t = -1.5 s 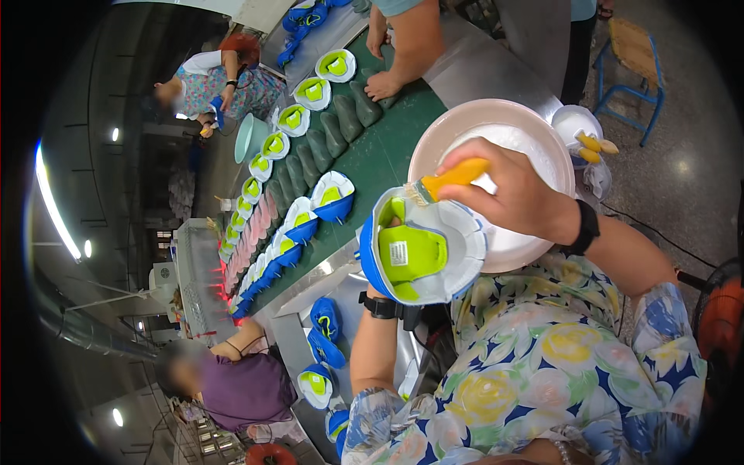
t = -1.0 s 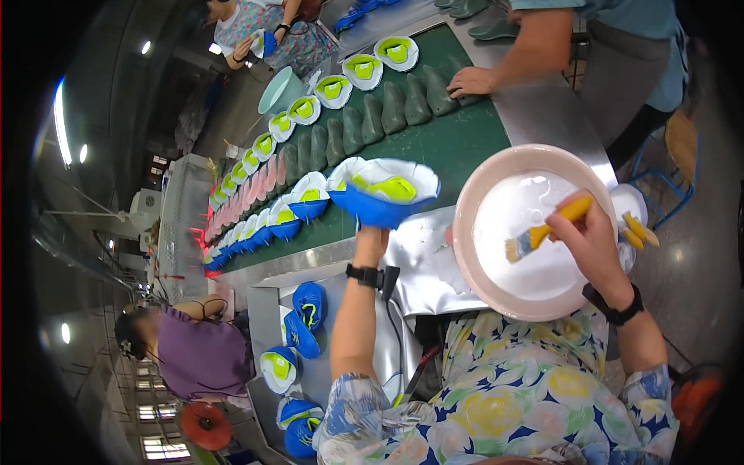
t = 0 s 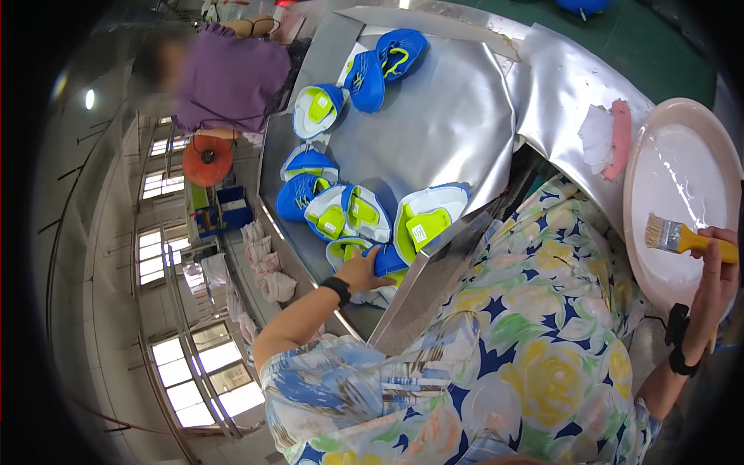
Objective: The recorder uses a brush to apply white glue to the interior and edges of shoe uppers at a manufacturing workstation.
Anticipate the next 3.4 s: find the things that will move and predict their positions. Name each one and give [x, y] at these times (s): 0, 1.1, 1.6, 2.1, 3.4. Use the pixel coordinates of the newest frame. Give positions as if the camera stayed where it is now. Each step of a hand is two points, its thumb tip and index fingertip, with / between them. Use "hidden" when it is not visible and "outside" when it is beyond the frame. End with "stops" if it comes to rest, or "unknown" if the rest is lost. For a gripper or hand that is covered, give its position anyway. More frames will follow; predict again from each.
yellow-handled glue brush: [691, 239] [689, 268] [664, 185] [685, 214] [724, 206]
blue shoe upper with lime lining: [391, 262] [428, 72] [401, 37] [543, 77] [610, 60]
blue shoe upper with lime lining: hidden [417, 31] [413, 55] stops
left hand: [386, 289]/[379, 249] [444, 100]/[444, 79] [382, 37]/[379, 17] [530, 23]/[551, 22] [568, 16]/outside
right hand: [714, 248]/[712, 234] [703, 272]/[705, 265] [654, 183]/[668, 180] [674, 217]/[686, 211] [737, 209]/[731, 214]

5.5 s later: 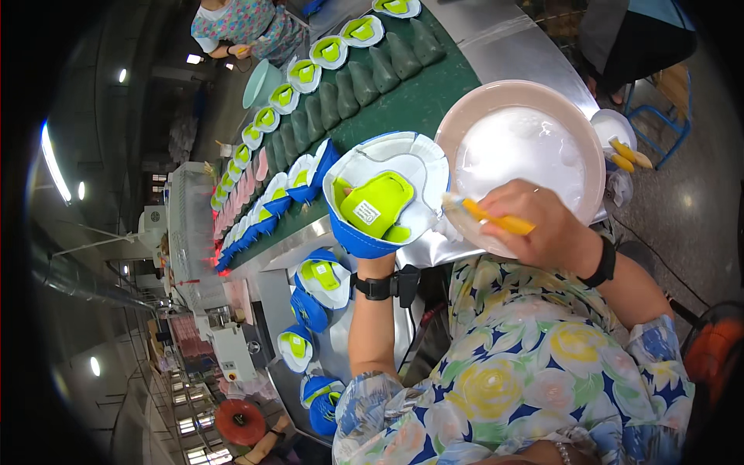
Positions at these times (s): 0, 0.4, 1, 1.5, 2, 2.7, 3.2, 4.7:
yellow-handled glue brush: [486, 215] [513, 174] [564, 166] [516, 176] [501, 195] [500, 113] [525, 124] [535, 155]
blue shoe upper with lime lining: [385, 194] [380, 173] [336, 150] stops
blue shoe upper with lime lining: [324, 279] [324, 279] [324, 279] [331, 256] [398, 258] [400, 217] [417, 169] [460, 216]
left hand: [380, 204]/[345, 186] [362, 190]/[356, 175] [326, 205]/[312, 193] [333, 282]/[325, 274] [388, 255]/[379, 237] [354, 190]/[371, 178] [385, 162]/[388, 148] [416, 187]/[433, 172]
right hand: [485, 235]/[492, 214] [513, 187]/[517, 166] [576, 156]/[575, 147] [519, 165]/[522, 155] [501, 210]/[502, 195] [502, 122]/[505, 100] [519, 113]/[536, 113] [534, 147]/[545, 136]

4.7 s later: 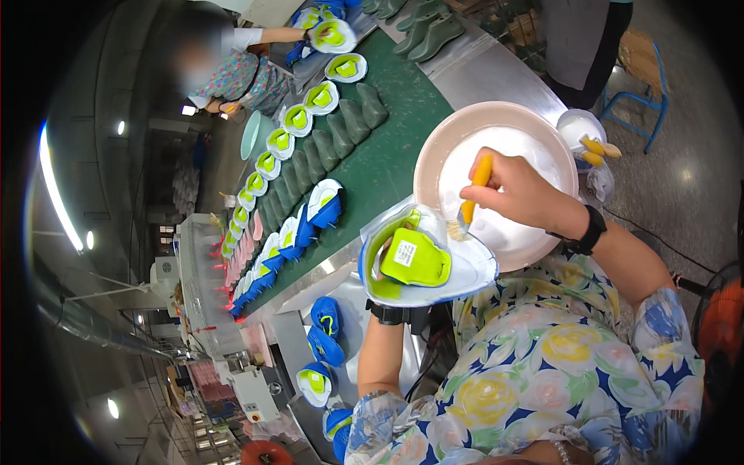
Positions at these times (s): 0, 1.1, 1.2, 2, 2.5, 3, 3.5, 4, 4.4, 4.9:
yellow-handled glue brush: [472, 198] [515, 180] [513, 181] [506, 188] [482, 208] [503, 182] [501, 142] [498, 165] [509, 156] [482, 192]
blue shoe upper with lime lining: [425, 256] [353, 180] [351, 183] stops
blue shoe upper with lime lining: [325, 316] [325, 316] [325, 316] [325, 316] [347, 304] [381, 250] [435, 201] [428, 159] [486, 179] [528, 189]
blue shoe upper with lime lining: [325, 346] [325, 346] [325, 346] [346, 340] [359, 333] stops
left hand: [387, 234]/[402, 218] [354, 193]/[349, 184] [352, 193]/[346, 185] [361, 331]/[351, 324] [356, 307]/[353, 294] [352, 263]/[350, 251] [384, 214]/[380, 199] [401, 181]/[393, 165] [404, 200]/[422, 180] [430, 218]/[459, 200]
right hand: [469, 191]/[480, 177] [516, 173]/[520, 164] [516, 175]/[519, 166] [505, 176]/[506, 167] [480, 215]/[482, 200] [503, 193]/[503, 179] [494, 145]/[504, 129] [496, 150]/[507, 153] [511, 166]/[518, 144] [485, 215]/[489, 197]

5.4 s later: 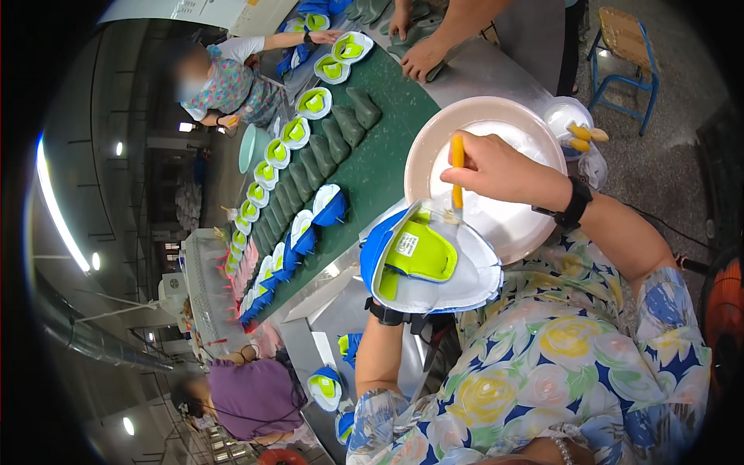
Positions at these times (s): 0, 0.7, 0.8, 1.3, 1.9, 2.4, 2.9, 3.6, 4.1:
yellow-handled glue brush: [457, 177] [428, 178] [442, 164] [511, 187] [503, 162] [491, 185] [455, 141] [477, 174] [430, 249]
blue shoe upper with lime lining: [430, 257] [407, 251] [398, 244] [332, 189] stops
blue shoe upper with lime lining: [350, 348] [350, 348] [350, 348] [350, 348] [369, 345] [322, 295] [403, 239] [383, 191] hidden
left hand: [390, 237]/[407, 217] [378, 224]/[389, 206] [374, 229]/[385, 211] [352, 197]/[347, 189] [363, 340]/[365, 342] [325, 314]/[323, 304] [348, 228]/[348, 209] [347, 193]/[355, 171] unknown
right hand: [448, 177]/[458, 160] [430, 192]/[439, 168] [433, 169]/[445, 153] [511, 176]/[517, 166] [500, 164]/[505, 155] [492, 199]/[488, 183] [450, 144]/[461, 123] [472, 164]/[485, 159] [444, 268]/[446, 250]

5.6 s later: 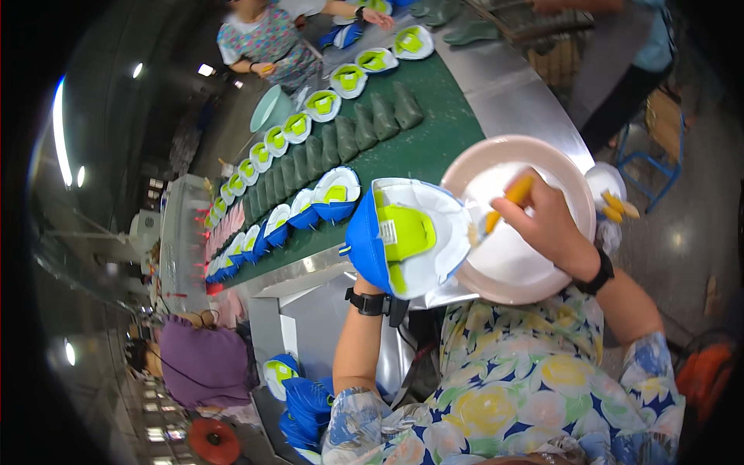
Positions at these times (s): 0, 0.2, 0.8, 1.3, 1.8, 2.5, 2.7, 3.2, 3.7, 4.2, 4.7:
yellow-handled glue brush: [501, 207] [531, 222] [552, 216] [530, 243] [522, 240] [489, 243] [503, 240] [499, 179] [515, 203] [532, 217] [526, 196]
blue shoe upper with lime lining: [408, 237] [387, 191] [359, 191] stops
blue shoe upper with lime lining: [280, 375] [280, 375] [280, 375] [277, 380] [319, 335] [375, 309] [366, 311] [437, 246] [424, 200] [452, 258] [483, 261]
left hand: [379, 222]/[392, 207] [375, 199]/[370, 188] [294, 309]/[277, 313] [307, 346]/[294, 341] [302, 327]/[309, 322] [375, 321]/[379, 300] [356, 308]/[351, 292] [389, 227]/[403, 204] [380, 204]/[400, 184] [404, 215]/[430, 205] [432, 228]/[468, 220]
right hand: [499, 205]/[514, 195] [533, 214]/[541, 206] [558, 194]/[559, 193] [529, 240]/[536, 233] [519, 238]/[530, 227] [488, 249]/[491, 236] [504, 248]/[503, 234] [498, 186]/[500, 167] [517, 185]/[524, 188] [529, 232]/[537, 209] [523, 196]/[533, 181]

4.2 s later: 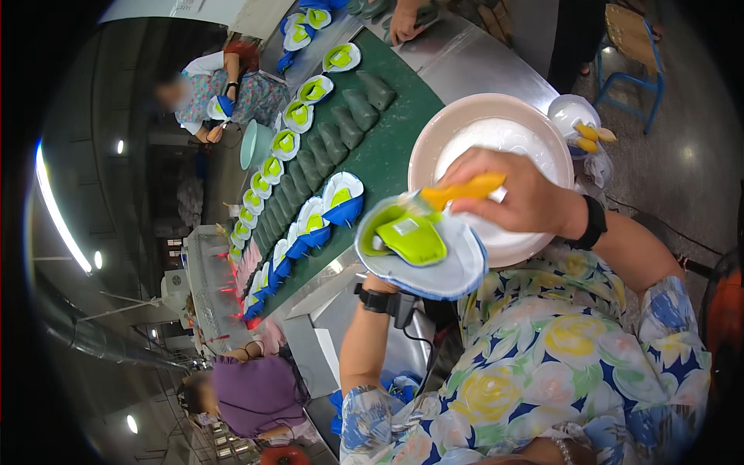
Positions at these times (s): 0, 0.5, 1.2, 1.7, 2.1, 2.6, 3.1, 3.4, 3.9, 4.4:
yellow-handled glue brush: [455, 194] [458, 170] [482, 172] [538, 148] [556, 151] [539, 175] [546, 184] [504, 155] [482, 200] [515, 167]
blue shoe upper with lime lining: [420, 245] [442, 242] [424, 232] [380, 168] [364, 172] stops
blue shoe upper with lime lining: hidden hidden hidden hidden [365, 387] [373, 395] [393, 298] [388, 297] [380, 293] [331, 304]
left hand: [370, 216]/[394, 198] [394, 222]/[429, 204] [370, 219]/[389, 198] [375, 179]/[374, 172] [373, 200]/[358, 195] [374, 390]/[352, 388] [382, 299]/[360, 295] [395, 310]/[391, 282] [371, 301]/[362, 287] [312, 302]/[305, 287]
right hand: [456, 210]/[456, 185] [453, 172]/[463, 152] [485, 204]/[481, 193] [542, 140]/[545, 129] [559, 136]/[557, 130] [542, 156]/[540, 150] [551, 163]/[552, 155] [504, 157]/[508, 145] [482, 211]/[482, 196] [511, 179]/[510, 164]

